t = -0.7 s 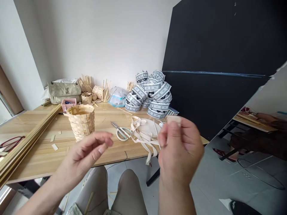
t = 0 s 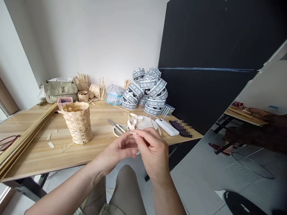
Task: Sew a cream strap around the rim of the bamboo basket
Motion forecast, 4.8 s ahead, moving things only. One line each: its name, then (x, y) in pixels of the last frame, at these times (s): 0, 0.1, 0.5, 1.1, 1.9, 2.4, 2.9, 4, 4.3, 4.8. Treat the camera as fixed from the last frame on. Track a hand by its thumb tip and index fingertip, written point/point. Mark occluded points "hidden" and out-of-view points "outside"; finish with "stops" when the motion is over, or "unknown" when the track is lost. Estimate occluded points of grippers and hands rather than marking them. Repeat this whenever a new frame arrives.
cream fabric strap: (137, 127) (136, 128) (130, 129) (133, 126) (132, 133) (134, 133) (132, 132) (136, 140) stops
thin dark thread: hidden hidden (122, 148) (120, 159) (142, 199) (125, 191) (93, 202) stops
left hand: (138, 149)/(137, 137) (140, 138)/(139, 141) (129, 138)/(128, 134) (98, 116)/(93, 129) (94, 123)/(95, 131) (96, 127)/(96, 136) (102, 130)/(111, 138) (75, 213)/outside (65, 204)/(63, 198) unknown
right hand: (138, 134)/(131, 132) (134, 134)/(125, 132) (136, 135)/(133, 133) (117, 162)/(116, 165) (176, 198)/(173, 200) (136, 196)/(137, 198) (143, 189)/(137, 185) (116, 172)/(112, 171) (115, 175)/(112, 175) (116, 177)/(113, 180)

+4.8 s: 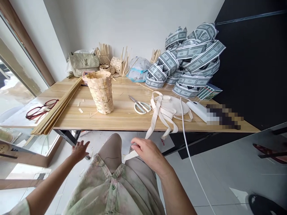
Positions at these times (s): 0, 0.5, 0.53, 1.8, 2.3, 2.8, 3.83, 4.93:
cream fabric strap: (157, 116) (156, 113) (156, 112) (123, 108) (105, 134) (101, 114) (90, 69) (91, 83)
right hand: (134, 145)/(130, 146) (130, 143)/(127, 141) (130, 141)/(127, 140) (127, 111)/(122, 113) (111, 134)/(111, 136) (102, 105)/(100, 98) (113, 68)/(109, 69) (109, 80)/(104, 82)

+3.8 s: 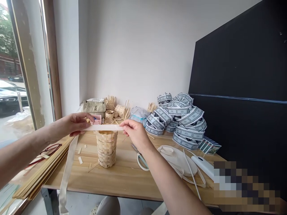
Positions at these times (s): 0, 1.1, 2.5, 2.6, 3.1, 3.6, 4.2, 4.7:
cream fabric strap: (105, 127) (102, 135) (109, 135) (109, 134) (114, 134) (116, 134) (116, 136) (114, 136)
left hand: (92, 128)/(94, 123) (91, 128)/(93, 130) (107, 135)/(107, 137) (108, 134)/(107, 137) (105, 135)/(110, 138) (107, 136)/(113, 139) (107, 138)/(112, 142) (112, 134)/(110, 136)
right hand: (123, 127)/(120, 127) (117, 133)/(113, 134) (122, 131)/(115, 133) (122, 130)/(116, 132) (123, 131)/(119, 132) (126, 131)/(121, 133) (125, 132)/(117, 134) (121, 134)/(115, 135)

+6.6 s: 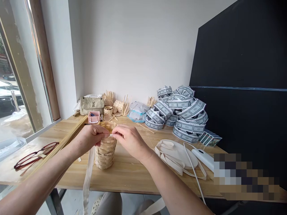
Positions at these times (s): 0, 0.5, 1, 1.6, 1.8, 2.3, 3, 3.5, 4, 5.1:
cream fabric strap: (107, 136) (104, 134) (91, 157) (91, 158) (91, 158) (91, 159) (80, 165) (81, 164) (80, 162) (80, 165)
white-handled scissors: (141, 155) (141, 155) (141, 155) (141, 155) (141, 155) (141, 155) (141, 155) (141, 152) (143, 143) (128, 146)
left hand: (107, 135)/(111, 137) (106, 133)/(107, 135) (105, 133)/(106, 135) (106, 134)/(108, 134) (105, 134)/(106, 134) (102, 130)/(103, 132) (100, 134)/(97, 124) (105, 135)/(103, 132) (102, 136)/(96, 136) (102, 146)/(98, 143)
right hand: (113, 135)/(112, 137) (112, 135)/(110, 136) (114, 133)/(111, 137) (113, 135)/(109, 135) (113, 133)/(110, 136) (114, 133)/(110, 131) (116, 135)/(112, 132) (140, 151)/(142, 152) (144, 145)/(141, 139) (132, 154)/(127, 145)

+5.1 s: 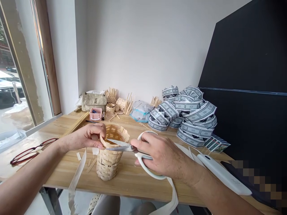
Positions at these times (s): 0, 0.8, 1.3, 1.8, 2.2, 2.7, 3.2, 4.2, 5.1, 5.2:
cream fabric strap: (80, 168) (79, 170) (79, 171) (76, 177) (74, 181) (75, 181) (75, 181) (74, 186) (77, 186) (78, 186)
white-handled scissors: (134, 149) (132, 151) (132, 151) (137, 154) (132, 154) (132, 155) (132, 152) (133, 153) (135, 156) (135, 156)
left hand: (105, 148)/(101, 143) (106, 148)/(101, 144) (105, 149)/(100, 144) (109, 151)/(105, 140) (110, 151)/(107, 139) (110, 152)/(107, 139) (111, 152)/(105, 142) (105, 148)/(114, 132) (113, 157)/(110, 128) (114, 157)/(110, 128)
right hand: (137, 158)/(132, 147) (137, 158)/(133, 150) (137, 158)/(131, 149) (140, 168)/(136, 154) (138, 165)/(135, 155) (135, 168)/(131, 153) (137, 163)/(133, 153) (138, 160)/(132, 150) (138, 168)/(134, 154) (137, 169)/(135, 156)

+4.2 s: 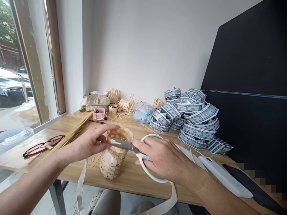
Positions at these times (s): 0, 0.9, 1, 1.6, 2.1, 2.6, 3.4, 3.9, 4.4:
cream fabric strap: (83, 174) (84, 177) (85, 177) (84, 177) (84, 178) (85, 181) (84, 184) (86, 186) (85, 187)
white-handled scissors: (135, 149) (137, 151) (137, 152) (137, 152) (137, 152) (136, 153) (135, 153) (136, 156) (137, 156)
left hand: (109, 144)/(118, 129) (117, 152)/(114, 127) (117, 152)/(114, 126) (118, 153)/(113, 128) (118, 153)/(113, 128) (119, 153)/(114, 128) (120, 155)/(114, 128) (122, 157)/(114, 127) (123, 158)/(116, 128)
right hand: (140, 156)/(134, 147) (139, 163)/(136, 151) (139, 164)/(136, 152) (138, 165)/(136, 153) (140, 163)/(137, 153) (137, 165)/(138, 157) (137, 165)/(138, 158) (140, 168)/(140, 160) (141, 168)/(140, 161)

